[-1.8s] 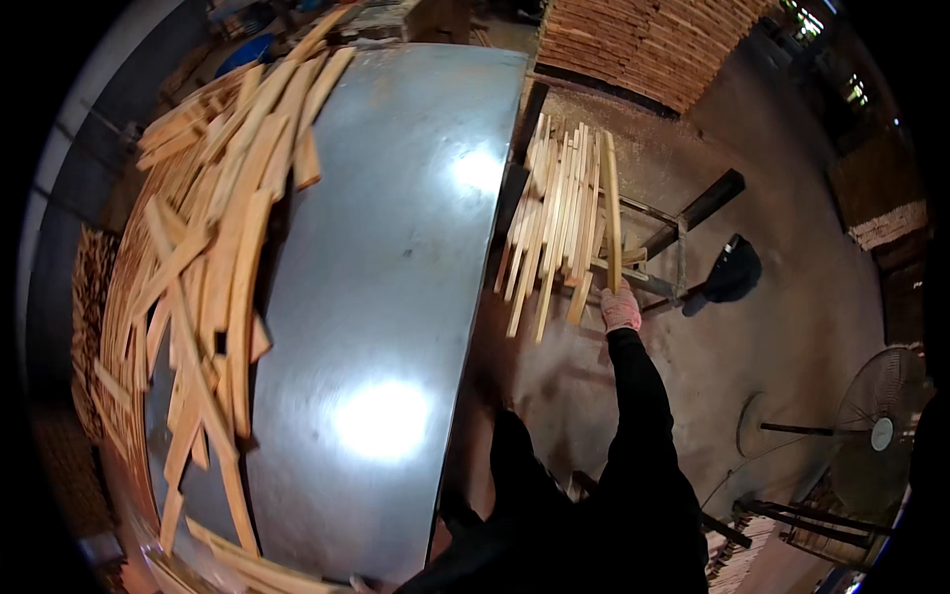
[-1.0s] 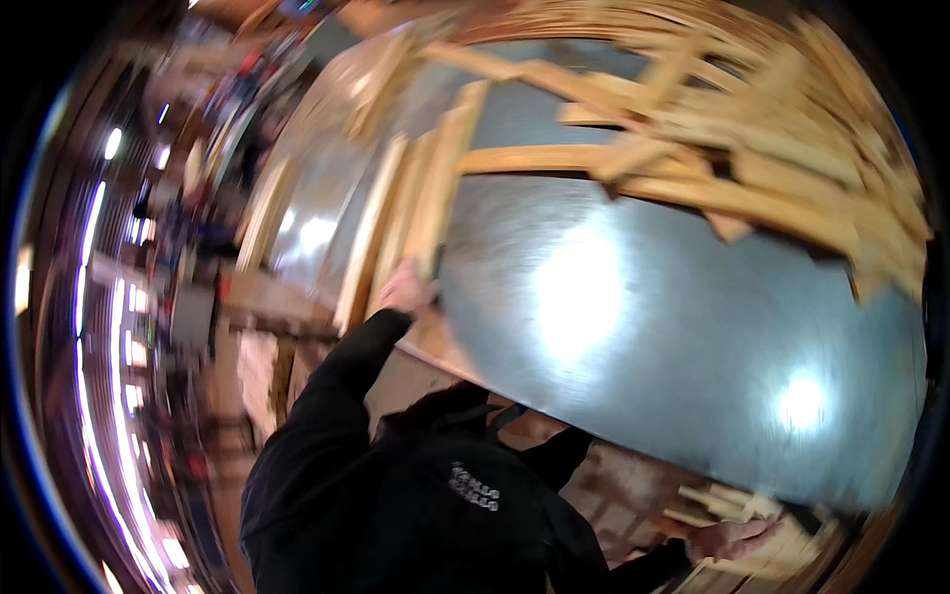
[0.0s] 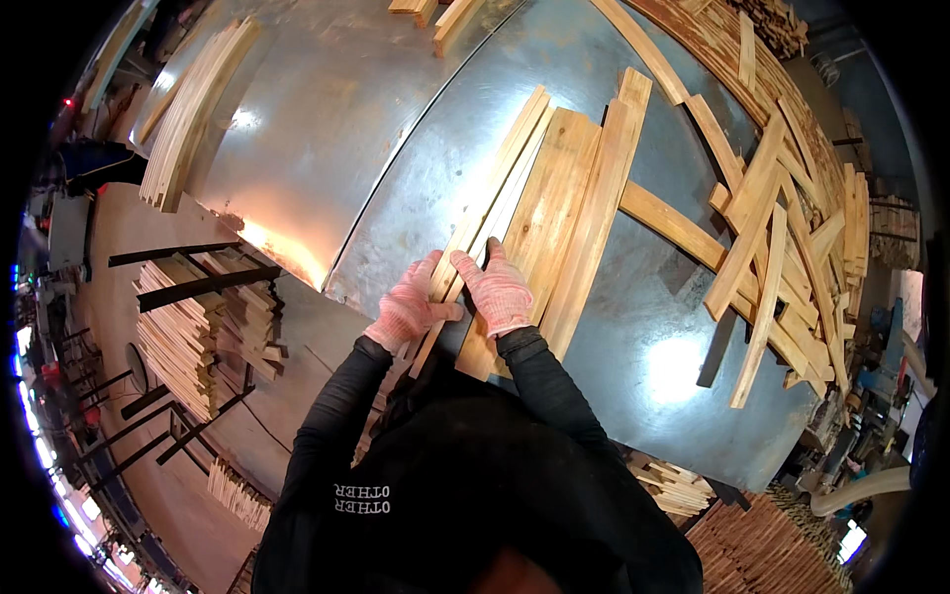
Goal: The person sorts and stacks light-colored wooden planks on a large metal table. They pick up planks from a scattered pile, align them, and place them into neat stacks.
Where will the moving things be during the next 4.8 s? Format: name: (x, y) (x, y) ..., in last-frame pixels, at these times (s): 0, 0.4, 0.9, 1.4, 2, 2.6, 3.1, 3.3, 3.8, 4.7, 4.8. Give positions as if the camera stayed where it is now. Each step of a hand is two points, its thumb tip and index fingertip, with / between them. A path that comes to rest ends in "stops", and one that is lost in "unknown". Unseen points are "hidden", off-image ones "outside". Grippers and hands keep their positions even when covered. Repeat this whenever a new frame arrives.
thin pale wooden plank: (478, 215) (466, 183) (441, 276) (142, 341) hidden hidden hidden hidden hidden hidden hidden
bundle of light wooden planks: (542, 223) (534, 211) (486, 305) hidden hidden (501, 232) (505, 218) (490, 218) (468, 211) (446, 181) (452, 179)
flat tan wooden plank: hidden hidden hidden hidden hidden (552, 245) (549, 247) (541, 238) (476, 219) hidden hidden
wide grained wooden plank: (594, 223) (594, 223) (594, 223) (594, 223) (594, 223) (594, 223) (594, 223) (594, 223) (594, 223) (523, 213) (542, 198)
left hand: (455, 309)/(434, 250) (438, 292)/(430, 255) (356, 338)/(323, 293) (185, 384)/(180, 386) (181, 363)/(179, 361) (495, 322)/(464, 252) (482, 269)/(443, 228) (480, 279)/(442, 254) (460, 291)/(419, 235) (405, 270)/(380, 212) (411, 273)/(382, 214)
right hand: (458, 256)/(500, 238) (525, 248)/(533, 241) (490, 247)/(485, 238) (212, 221)/(199, 199) (248, 279)/(238, 261) (493, 332)/(530, 310) (453, 325)/(481, 288) (477, 344)/(526, 308) (435, 354)/(458, 306) (518, 304)/(531, 281) (530, 304)/(546, 280)

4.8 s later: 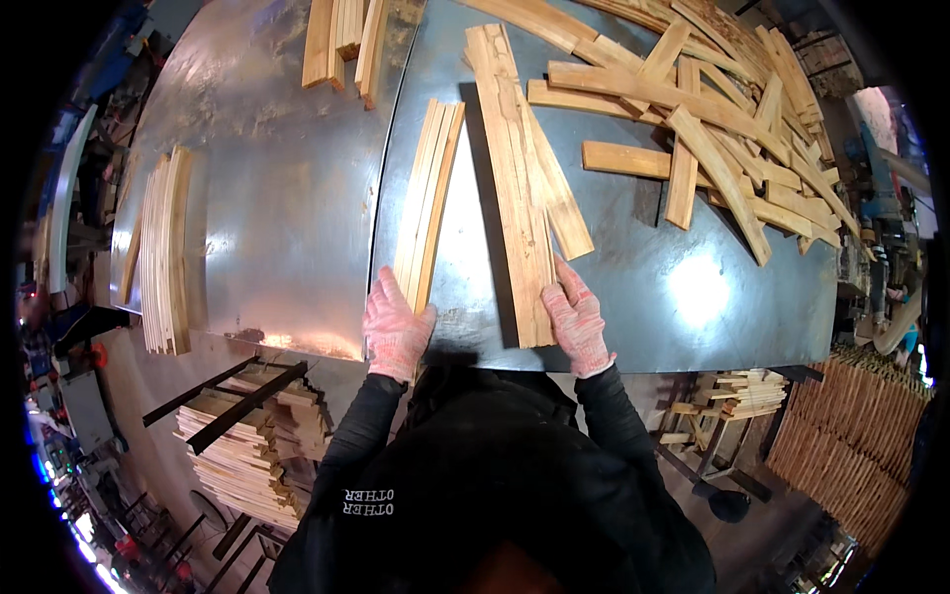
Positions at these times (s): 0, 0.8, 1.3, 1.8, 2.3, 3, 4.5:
wide grained wooden plank: (515, 190) (520, 96) (571, 49) (571, 49) (571, 49) (571, 49) (500, 147)
pale yellow wooden plank: hidden outside outside (511, 4) (511, 8) (350, 41) (257, 229)
reddish wooden plank: hidden (500, 3) (510, 33) (514, 37) (546, 36) (436, 25) (404, 215)
left hand: (429, 309)/(380, 269) (588, 229)/(537, 184) (519, 65)/(474, 46) (528, 62)/(481, 47) (484, 44)/(498, 50) (370, 185)/(348, 171) (292, 292)/(253, 285)
right hand: (547, 286)/(550, 259) (539, 40)/(564, 5) (561, 80)/(578, 67) (563, 103)/(580, 73) (610, 74)/(582, 80) (457, 59)/(451, 58) (515, 243)/(548, 201)

